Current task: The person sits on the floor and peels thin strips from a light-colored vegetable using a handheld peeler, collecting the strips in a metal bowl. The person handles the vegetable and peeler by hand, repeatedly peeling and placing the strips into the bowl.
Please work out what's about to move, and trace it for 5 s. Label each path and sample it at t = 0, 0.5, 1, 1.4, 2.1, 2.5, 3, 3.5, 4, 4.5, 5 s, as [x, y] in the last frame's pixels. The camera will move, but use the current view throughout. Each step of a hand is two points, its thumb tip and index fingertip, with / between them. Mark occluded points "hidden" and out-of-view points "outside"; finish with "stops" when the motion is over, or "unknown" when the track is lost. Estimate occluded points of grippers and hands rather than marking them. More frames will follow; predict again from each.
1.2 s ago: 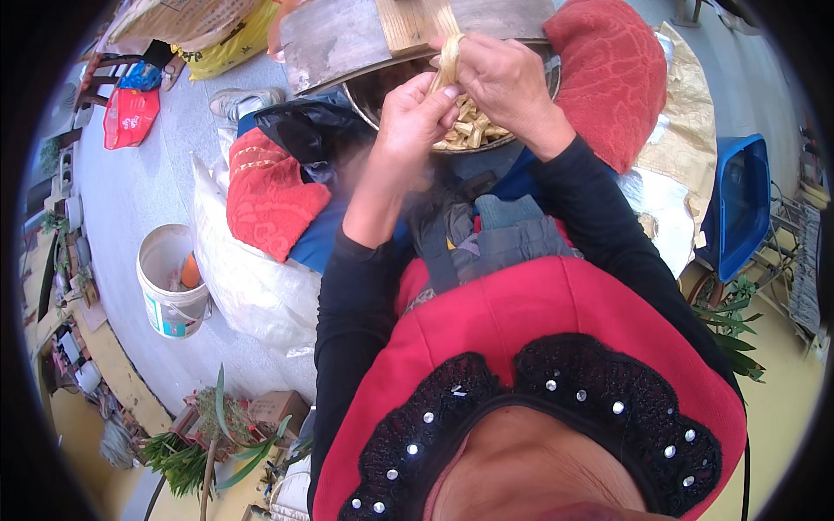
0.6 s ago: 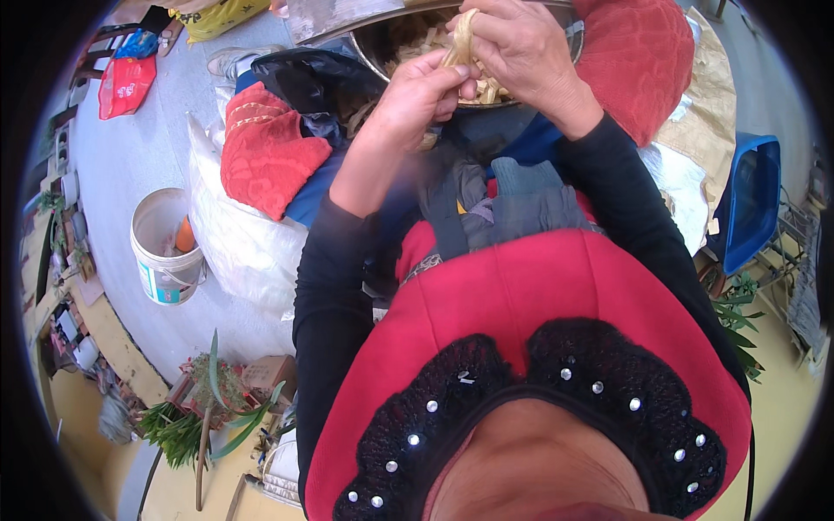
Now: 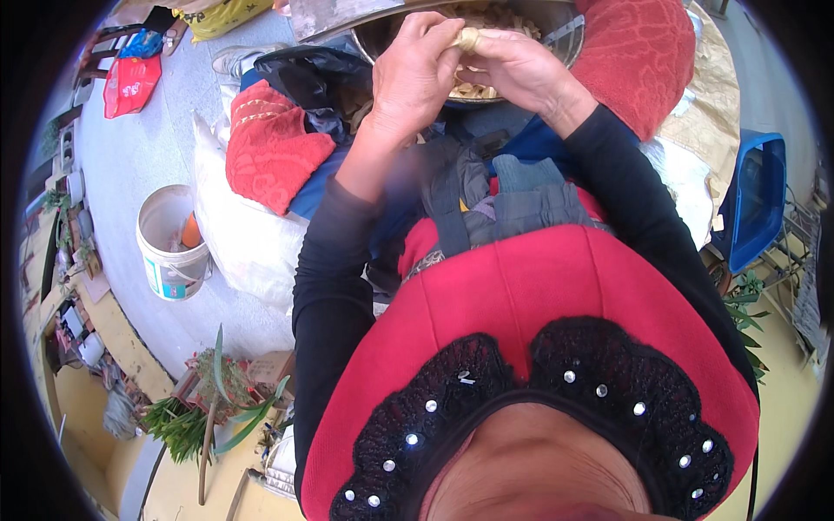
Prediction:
long pale yellow vegetable strip: [467, 39] [457, 21] [452, 23] [455, 31] outside outside outside [447, 72] [461, 1] [466, 42] [460, 29]
left hand: [457, 52]/[462, 27] [448, 15]/[464, 18] [434, 45]/[430, 37] [435, 45]/[431, 38] outside outside outside outside/[427, 15] [472, 22]/[473, 11] [449, 55]/[454, 35] [460, 35]/[458, 35]
right hand: [468, 36]/[444, 41] [471, 18]/[463, 16] outside [465, 31]/[458, 8] outside outside outside [428, 76]/[422, 82] [458, 6]/outside [459, 39]/[441, 52] [465, 37]/[455, 28]

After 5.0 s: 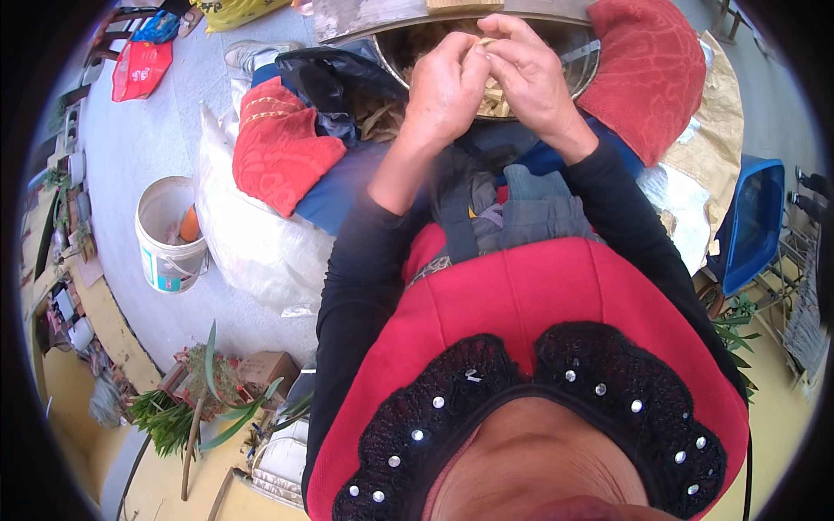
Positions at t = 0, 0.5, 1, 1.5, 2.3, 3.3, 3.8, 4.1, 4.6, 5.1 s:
long pale yellow vegetable strip: [483, 46] [478, 63] [480, 79] [490, 73] outside [469, 27] [471, 49] [477, 52] [478, 71] [476, 55]
left hand: [483, 51]/[480, 50] [468, 88]/[461, 89] [456, 90]/[456, 89] [482, 79]/[485, 87] outside [489, 44]/[486, 34] [478, 71]/[478, 81] [460, 73]/[461, 64] [467, 83]/[474, 54] [467, 59]/[473, 62]
right hand: [488, 54]/[478, 44] [513, 24]/[500, 12] [504, 81]/[504, 71] [504, 75]/[502, 63] outside [473, 26]/[465, 16] [473, 42]/[454, 36] [480, 53]/[475, 53] [481, 71]/[459, 74] [482, 63]/[474, 55]

